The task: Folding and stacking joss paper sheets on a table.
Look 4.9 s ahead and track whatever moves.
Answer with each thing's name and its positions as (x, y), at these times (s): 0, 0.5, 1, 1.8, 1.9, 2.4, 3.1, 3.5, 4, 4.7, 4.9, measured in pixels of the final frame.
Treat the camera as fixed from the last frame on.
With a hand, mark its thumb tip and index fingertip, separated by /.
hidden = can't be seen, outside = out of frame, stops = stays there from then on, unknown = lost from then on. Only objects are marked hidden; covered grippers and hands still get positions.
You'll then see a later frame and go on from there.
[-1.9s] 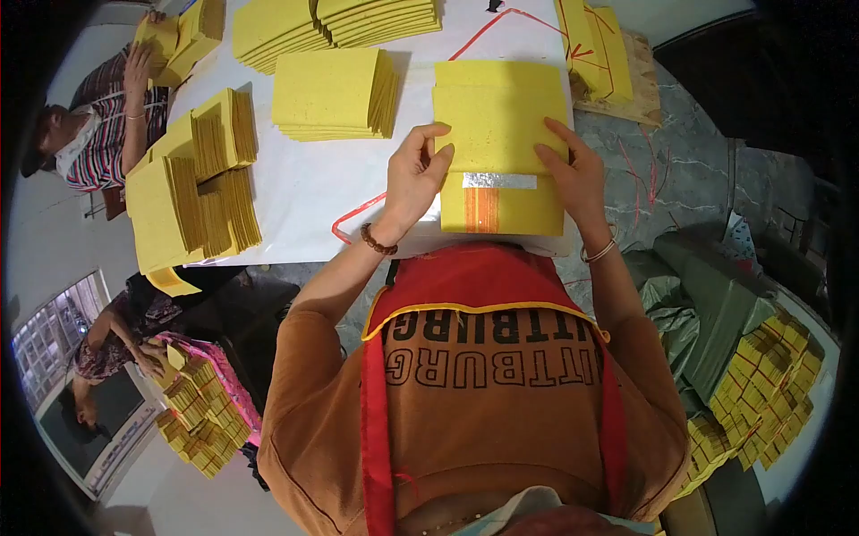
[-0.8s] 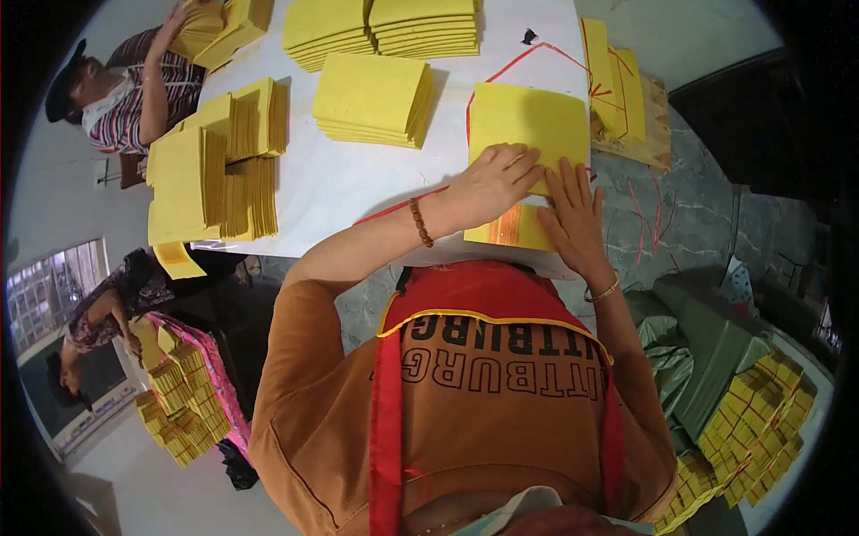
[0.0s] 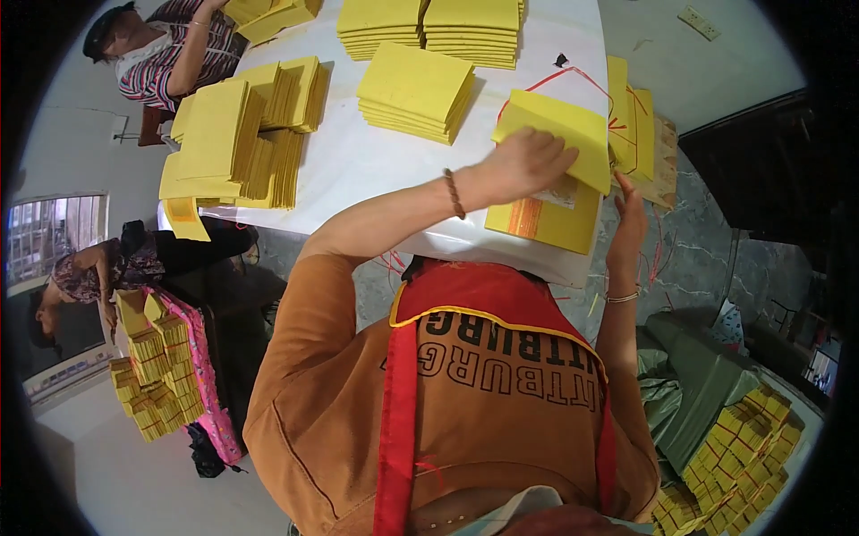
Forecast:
stack of folded yellow joss paper: (415, 92) (415, 92) (423, 101) (403, 108) (395, 102) (405, 115) (391, 66) (400, 108) (377, 60) outside outside
yellow joss paper packet: (553, 141) (414, 74) hidden hidden hidden hidden hidden hidden hidden hidden hidden
left hand: (547, 170)/(572, 152) (399, 92)/(422, 76) (389, 91)/(362, 74) (379, 119)/(375, 93) (374, 123)/(364, 88) (388, 152)/(384, 111) (386, 96)/(358, 67) (404, 154)/(388, 108) (375, 82)/(385, 68) (427, 29)/(424, 23) (429, 116)/(430, 103)
right hand: (633, 191)/(615, 173) (495, 130)/(490, 107) (443, 99)/(451, 101) (426, 104)/(465, 89) (420, 109)/(462, 78) (424, 136)/(449, 85) (428, 86)/(435, 72) (409, 140)/(417, 85) (424, 78)/(445, 63) outside outside

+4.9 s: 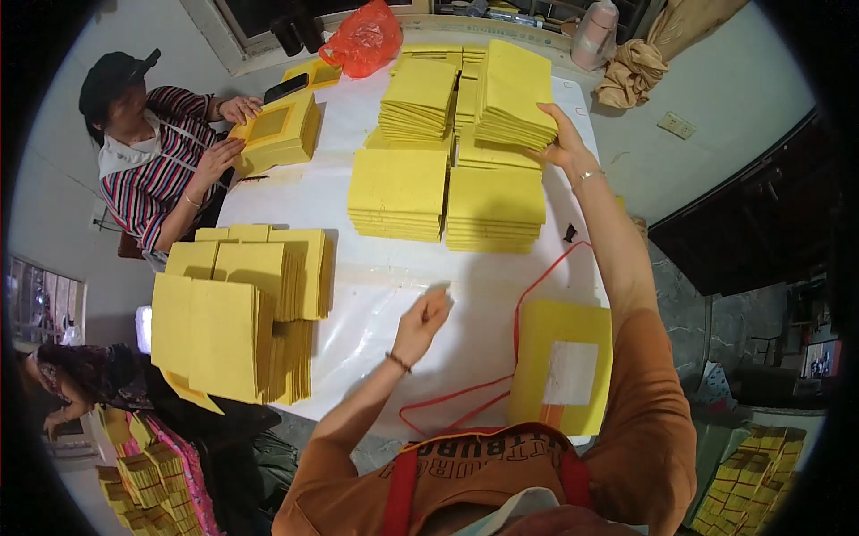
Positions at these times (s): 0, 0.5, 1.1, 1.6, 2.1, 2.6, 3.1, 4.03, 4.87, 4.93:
stack of folded yellow joss paper: (515, 95) (489, 104) (487, 101) (490, 101) hidden hidden hidden hidden hidden hidden
stack of unfolded silver-foil joss paper: (564, 367) (564, 367) (564, 367) (564, 367) (564, 366) (569, 371) (573, 375) (583, 387) stops
left hand: (445, 310)/(443, 292) (418, 329)/(418, 314) (415, 327)/(415, 313) (416, 320)/(417, 308) (482, 360)/(483, 342) (515, 383)/(507, 353) (521, 391)/(514, 357) (542, 415)/(541, 412) (546, 430)/(565, 416) (544, 430)/(564, 413)
right hand: (538, 103)/(525, 108) (506, 103)/(496, 111) (505, 95)/(498, 109) (582, 146)/(575, 144) (614, 342)/(600, 331) (606, 352)/(587, 340) (609, 349)/(589, 336) (616, 381)/(588, 384) (584, 394)/(586, 382) (584, 394)/(586, 382)

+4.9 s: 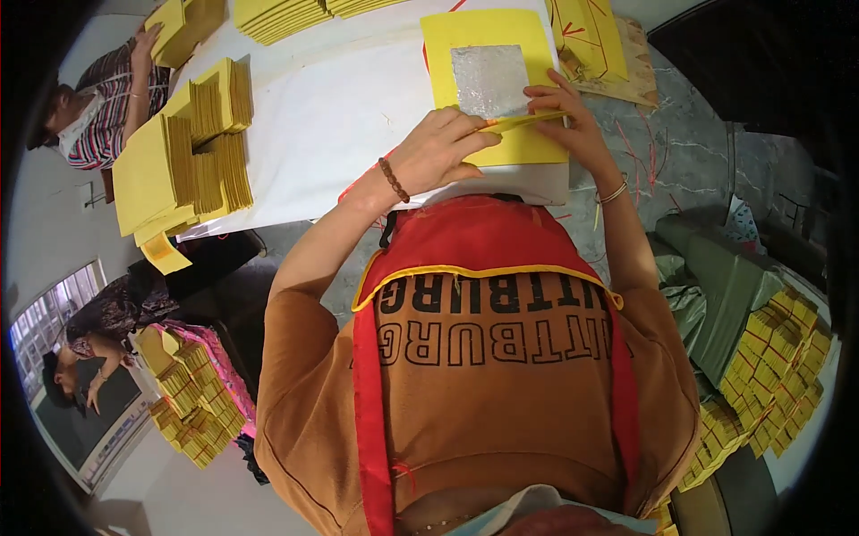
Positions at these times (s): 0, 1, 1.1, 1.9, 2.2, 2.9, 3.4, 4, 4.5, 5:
yellow joss paper packet: (491, 80) (502, 107) (501, 109) (495, 89) (493, 87) (492, 87) (493, 87) (446, 67) (348, 89) (346, 90)
left hand: (480, 170)/(497, 140) (442, 144)/(472, 128) (444, 150)/(471, 134) (450, 88)/(445, 100) (449, 87)/(447, 99) (512, 123)/(515, 83) (509, 130)/(513, 84) (449, 96)/(468, 56) (363, 117)/(360, 91) (473, 153)/(477, 122)
right hand: (536, 129)/(531, 109) (561, 141)/(549, 124) (561, 149)/(548, 132) (536, 102)/(538, 80) (533, 98)/(536, 77) (533, 105)/(540, 80) (504, 160)/(518, 112) (587, 110)/(601, 74) (551, 121)/(550, 97) (534, 126)/(531, 106)

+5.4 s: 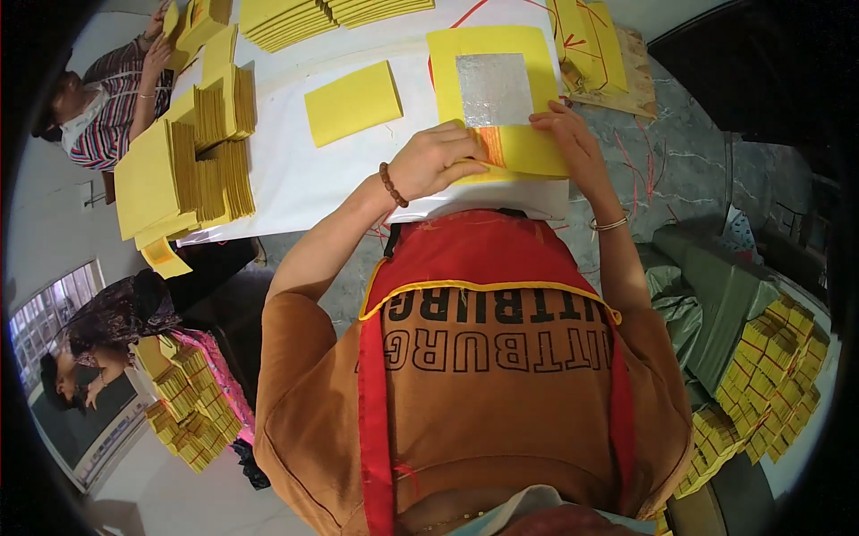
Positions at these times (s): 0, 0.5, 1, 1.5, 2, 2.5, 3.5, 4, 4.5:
left hand: (482, 174)/(483, 158) (470, 141)/(471, 142) (467, 135)/(470, 137) (441, 142)/(474, 131) (450, 107)/(434, 125) (447, 105)/(433, 121) (448, 101)/(435, 102) (505, 125)/(513, 93) (513, 139)/(521, 95)
right hand: (552, 128)/(537, 127) (576, 115)/(538, 120) (546, 143)/(533, 127) (548, 146)/(540, 126) (538, 110)/(542, 89) (531, 115)/(536, 93) (532, 105)/(537, 86) stops

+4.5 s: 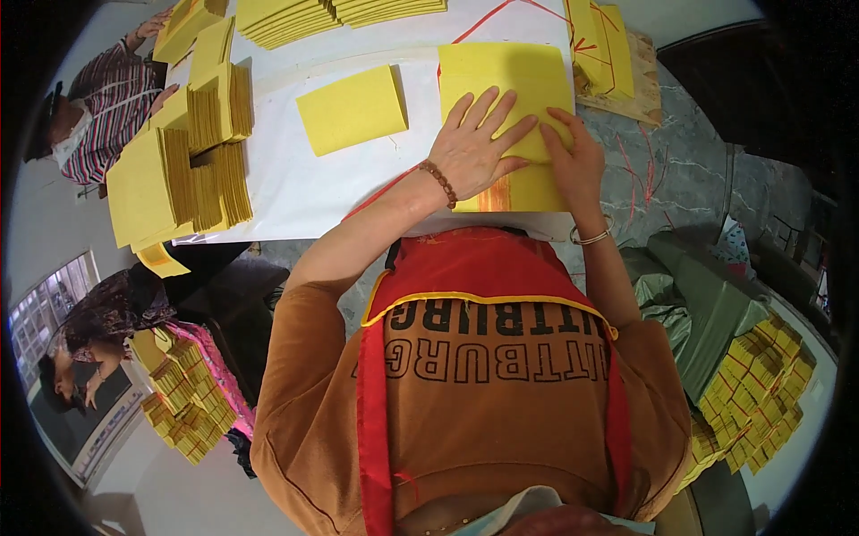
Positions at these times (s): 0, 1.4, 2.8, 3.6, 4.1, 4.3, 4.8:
yellow joss paper packet: (506, 122) (505, 121) (356, 110) (354, 104) (347, 110) stops
left hand: (522, 162)/(535, 118) (493, 153)/(504, 112) (350, 136)/(360, 105) (361, 140)/(362, 98) (475, 189)/(486, 143) (481, 208)/(494, 172) (475, 177)/(475, 172)
right hand: (544, 129)/(551, 112) (512, 142)/(533, 98) (605, 117)/(571, 101) (575, 129)/(558, 112) (572, 131)/(549, 115) (573, 129)/(551, 114) (579, 137)/(561, 117)

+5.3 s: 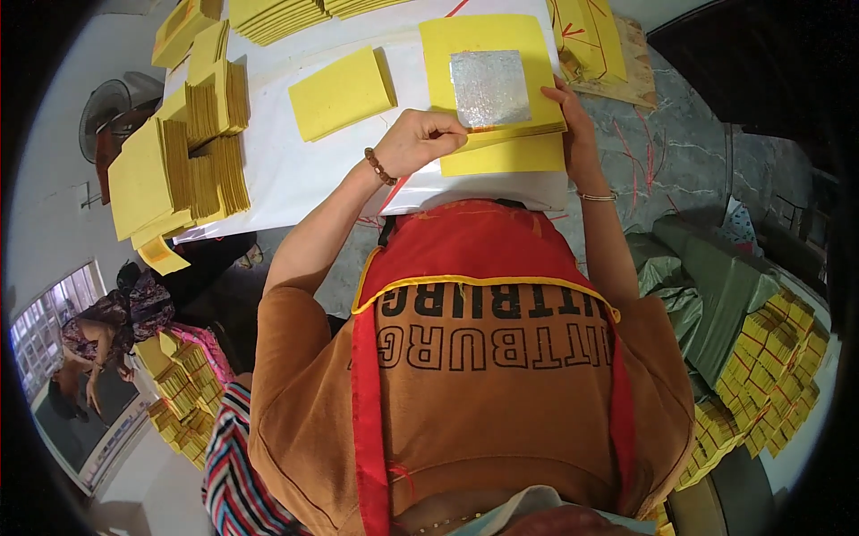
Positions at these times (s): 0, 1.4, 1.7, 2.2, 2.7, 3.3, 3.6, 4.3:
yellow joss paper packet: (490, 83) (503, 114) (492, 108) (490, 93) (489, 94) (491, 97) (493, 103) (340, 72)
left hand: (460, 141)/(460, 143) (444, 125)/(471, 111) (455, 142)/(461, 134) (452, 104)/(448, 99) (450, 96)/(428, 59) (502, 122)/(507, 87) (497, 141)/(505, 100) (337, 100)/(345, 65)
right hand: (568, 100)/(541, 87) (542, 132)/(541, 106) (535, 151)/(532, 133) (527, 113)/(539, 81) (528, 115)/(537, 85) (503, 146)/(519, 104) (499, 153)/(514, 107) (570, 105)/(565, 86)

